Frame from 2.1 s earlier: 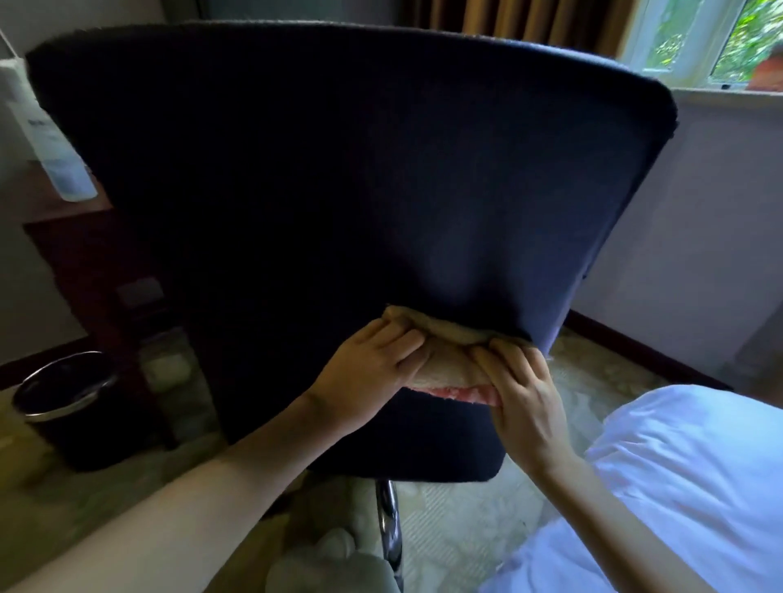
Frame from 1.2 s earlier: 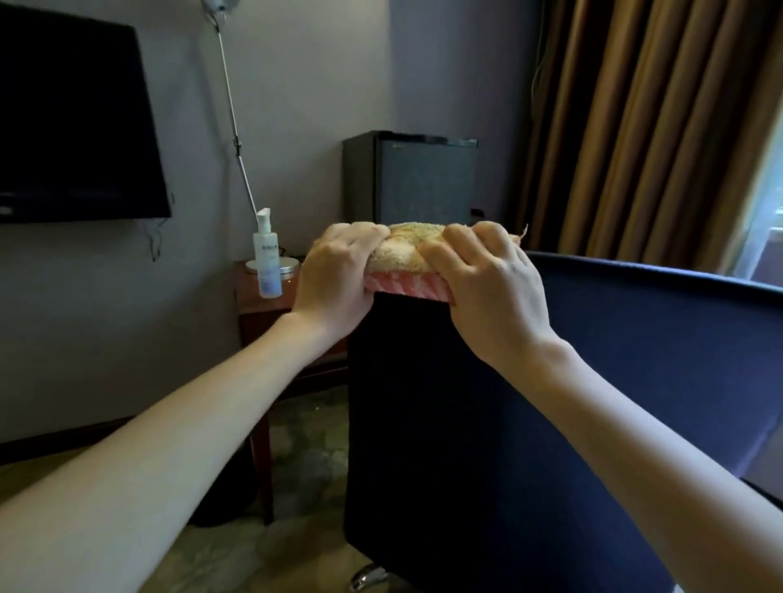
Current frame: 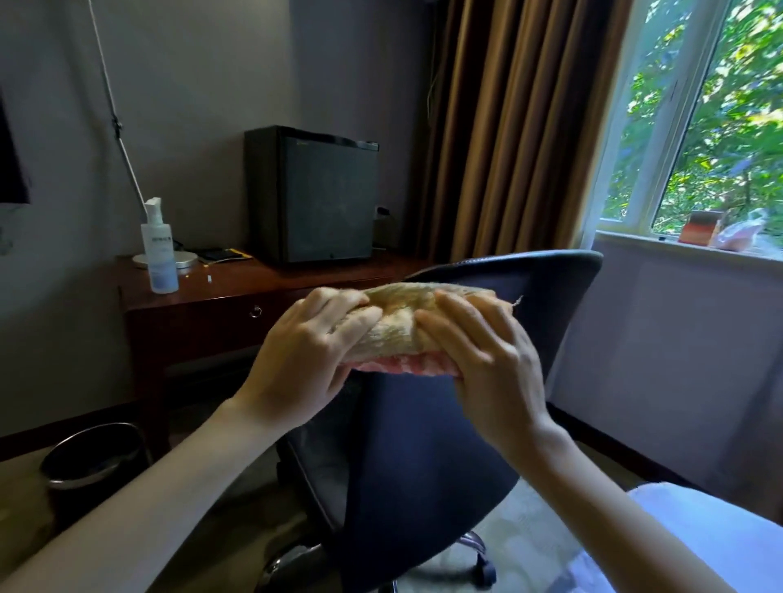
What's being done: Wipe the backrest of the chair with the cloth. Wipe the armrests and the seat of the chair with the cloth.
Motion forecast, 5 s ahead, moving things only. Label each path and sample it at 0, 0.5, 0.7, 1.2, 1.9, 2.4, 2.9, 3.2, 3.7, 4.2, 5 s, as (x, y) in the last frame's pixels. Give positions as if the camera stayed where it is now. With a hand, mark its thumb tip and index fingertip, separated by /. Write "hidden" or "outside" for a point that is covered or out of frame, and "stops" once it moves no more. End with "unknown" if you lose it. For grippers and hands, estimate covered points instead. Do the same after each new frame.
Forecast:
yellow and pink cloth: (404, 328) (414, 389) (453, 398) (517, 439) (537, 351) (497, 441) (527, 397) (536, 355) (505, 450) (526, 397) (492, 476)
black swivel office chair: (422, 428) (434, 435) (441, 439) (469, 401) (495, 396) (471, 396) (480, 388) (482, 391) (457, 402) (468, 388) (446, 405)
left hand: (349, 353)/(369, 310) (366, 420)/(392, 375) (414, 411)/(436, 379) (482, 452)/(505, 425) (499, 344)/(511, 328) (467, 442)/(484, 432) (503, 389)/(511, 386) (508, 358)/(517, 350) (486, 449)/(495, 444) (499, 392)/(509, 386) (470, 470)/(480, 466)
right hand: (454, 334)/(426, 310) (461, 392)/(435, 380) (498, 415)/(476, 389) (557, 456)/(534, 432) (566, 361)/(555, 344) (525, 463)/(513, 448) (560, 402)/(546, 390) (562, 355)/(555, 344) (533, 469)/(520, 459) (556, 405)/(546, 387) (523, 498)/(509, 478)

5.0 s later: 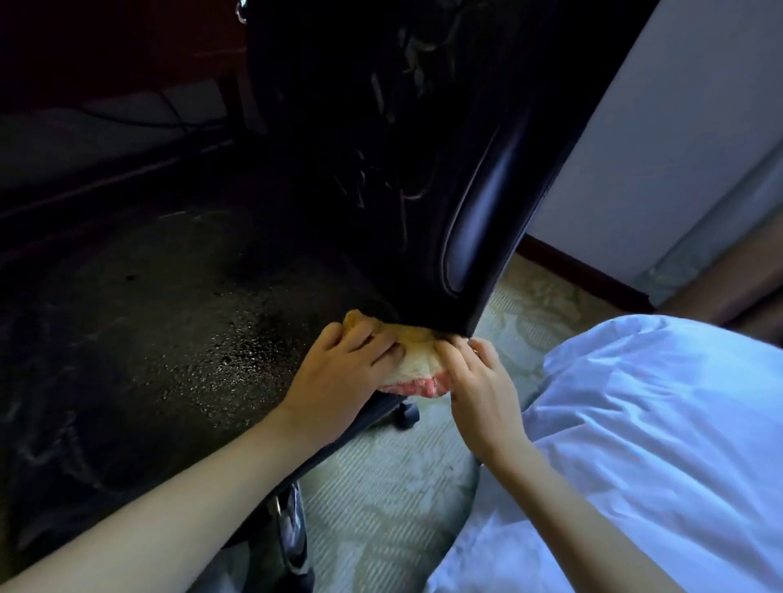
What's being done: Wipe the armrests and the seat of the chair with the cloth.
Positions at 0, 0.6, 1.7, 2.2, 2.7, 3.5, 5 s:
yellow and pink cloth: (414, 357) outside (466, 185) (364, 307) (267, 359) (208, 482) outside
black swivel office chair: (324, 238) (373, 195) (325, 195) (294, 228) (304, 235) (289, 237) (237, 276)
left hand: (372, 360)/(393, 344) outside (408, 204)/(436, 177) (298, 301)/(334, 286) (205, 412)/(234, 382) (146, 510)/(191, 453) outside
right hand: (466, 382)/(442, 352) outside (495, 205)/(495, 166) (411, 333)/(391, 295) (309, 376)/(275, 337) (254, 489)/(225, 450) outside

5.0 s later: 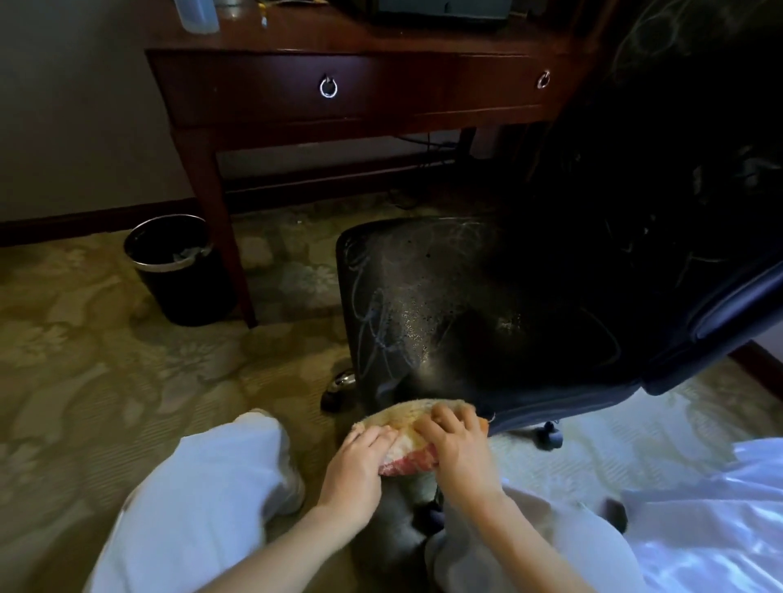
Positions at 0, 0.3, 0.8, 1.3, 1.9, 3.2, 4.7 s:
yellow and pink cloth: (410, 435) (385, 474) (368, 371) (378, 389) (415, 430) (638, 370) (599, 400)
black swivel office chair: (563, 281) (546, 279) (494, 290) (483, 288) (495, 272) (564, 273) (599, 286)
left hand: (374, 454)/(396, 415) (358, 480)/(378, 449) (329, 394)/(349, 359) (357, 418)/(361, 375) (392, 451)/(401, 431) (606, 355)/(638, 344) (569, 388)/(602, 378)
right hand: (424, 461)/(415, 436) (403, 517)/(395, 478) (395, 372)/(383, 356) (411, 394)/(387, 379) (442, 436)/(418, 422) (653, 408)/(651, 366) (600, 431)/(614, 401)

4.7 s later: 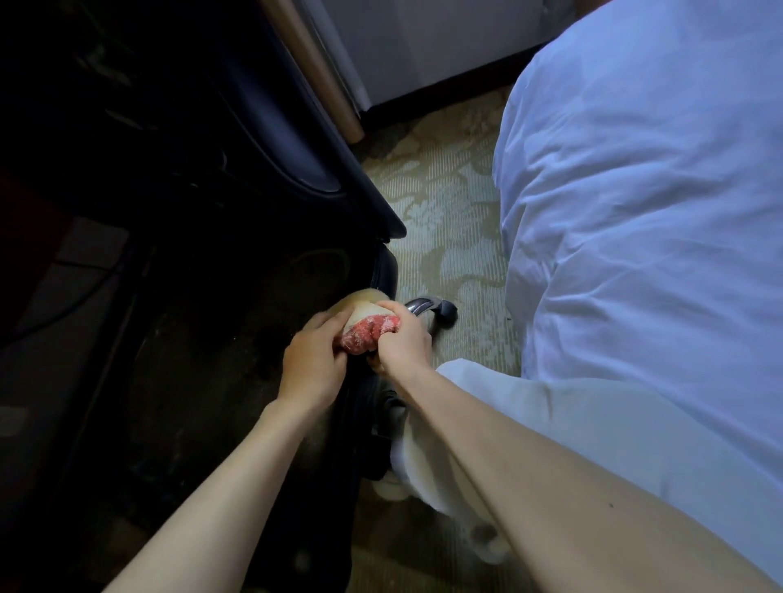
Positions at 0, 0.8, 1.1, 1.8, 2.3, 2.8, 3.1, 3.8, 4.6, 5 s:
yellow and pink cloth: (366, 320) (384, 299) (380, 352) (319, 490) (357, 396) (319, 479) (300, 503) (364, 395) (268, 535) outside
black swivel office chair: (226, 269) (245, 297) (255, 297) (248, 305) (255, 330) (251, 353) (253, 354) (252, 370) (234, 384) (181, 463)
left hand: (339, 348)/(345, 304) (348, 311)/(368, 278) (349, 365)/(367, 333) (308, 537)/(297, 478) (329, 435)/(333, 397) (318, 533)/(295, 488) (300, 558)/(277, 511) (346, 418)/(352, 390) outside/(243, 545) outside
right hand: (395, 338)/(377, 301) (418, 311)/(396, 273) (392, 357)/(376, 358) (347, 495)/(328, 459) (392, 409)/(368, 374) (339, 489)/(324, 447) (326, 514)/(300, 474) (397, 421)/(383, 376) (302, 545)/(271, 501) outside

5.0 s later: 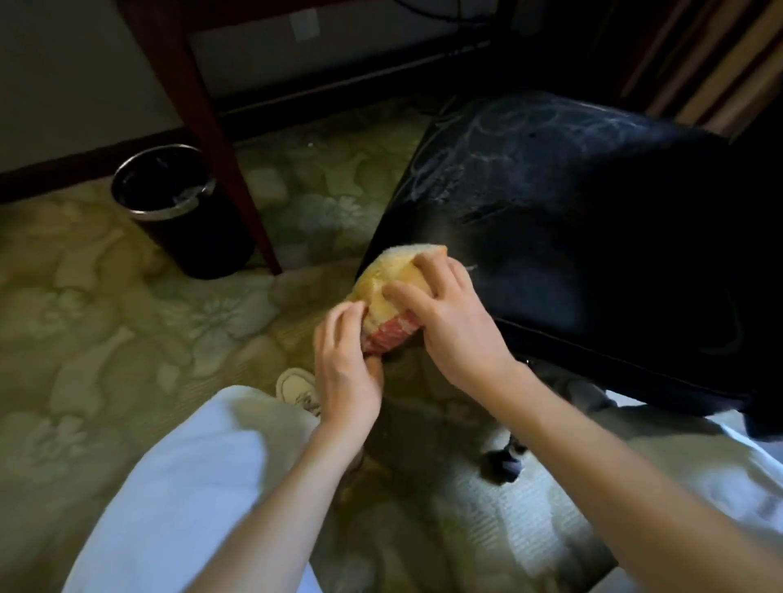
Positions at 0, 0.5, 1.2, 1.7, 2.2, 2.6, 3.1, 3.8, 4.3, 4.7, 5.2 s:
yellow and pink cloth: (389, 297) (393, 286) (401, 295) (474, 319) (553, 339) (389, 301) (471, 314) (500, 303) (407, 271) (436, 313) (535, 418)
black swivel office chair: (612, 251) (582, 227) (590, 203) (583, 210) (595, 213) (596, 205) (605, 205) (649, 202) (613, 199) (666, 205) (724, 172)
left hand: (368, 355)/(361, 306) (387, 333)/(364, 285) (397, 346)/(370, 301) (479, 373)/(442, 330) (549, 389)/(530, 345) (391, 349)/(364, 314) (480, 365)/(455, 328) (476, 357)/(476, 321) (378, 302)/(381, 264) (409, 343)/(409, 301) (502, 454)/(510, 403)
right hand: (412, 324)/(397, 291) (423, 302)/(396, 272) (445, 312)/(395, 280) (520, 318)/(467, 308) (602, 322)/(552, 325) (427, 274)/(391, 279) (530, 298)/(475, 300) (581, 286)/(507, 277) (452, 275)/(414, 257) (486, 317)/(449, 301) (578, 454)/(542, 413)

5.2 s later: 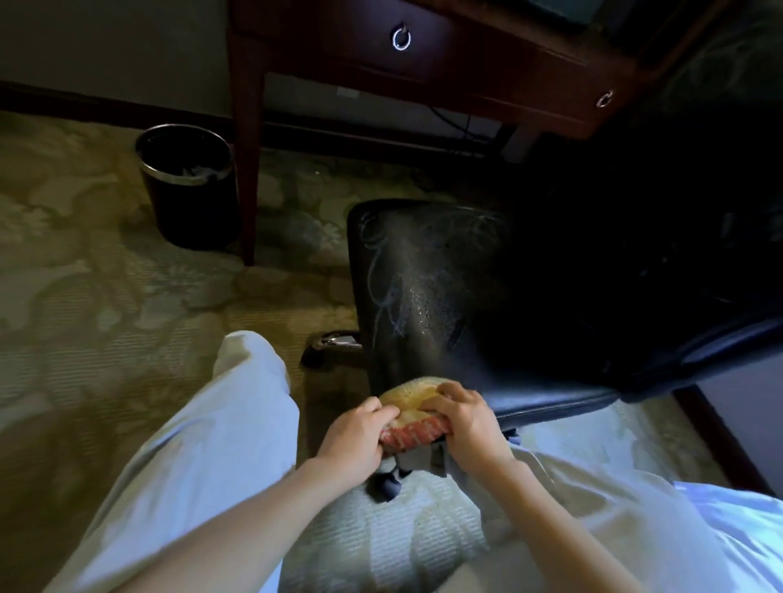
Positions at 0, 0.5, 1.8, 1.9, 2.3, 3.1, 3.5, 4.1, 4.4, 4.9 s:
yellow and pink cloth: (414, 413) (456, 442) (455, 394) (448, 411) (433, 428) (367, 238) (380, 294) (446, 440) (441, 388) (445, 211)
black swivel office chair: (557, 287) (569, 283) (579, 284) (583, 282) (577, 278) (480, 291) (503, 280) (553, 283) (551, 287) (520, 286)
left hand: (383, 432)/(401, 400) (418, 443)/(443, 416) (428, 397)/(447, 379) (421, 417)/(441, 394) (393, 417)/(424, 407) (334, 247)/(352, 220) (350, 308)/(365, 279) (407, 469)/(426, 426) (399, 382)/(425, 360) (414, 195)/(429, 188)
right hand: (433, 443)/(420, 412) (484, 465)/(467, 442) (475, 412)/(459, 388) (456, 434)/(454, 401) (451, 453)/(441, 419) (397, 249)/(380, 225) (411, 301)/(391, 285) (454, 466)/(444, 428) (474, 399)/(448, 381) (464, 226)/(458, 198)

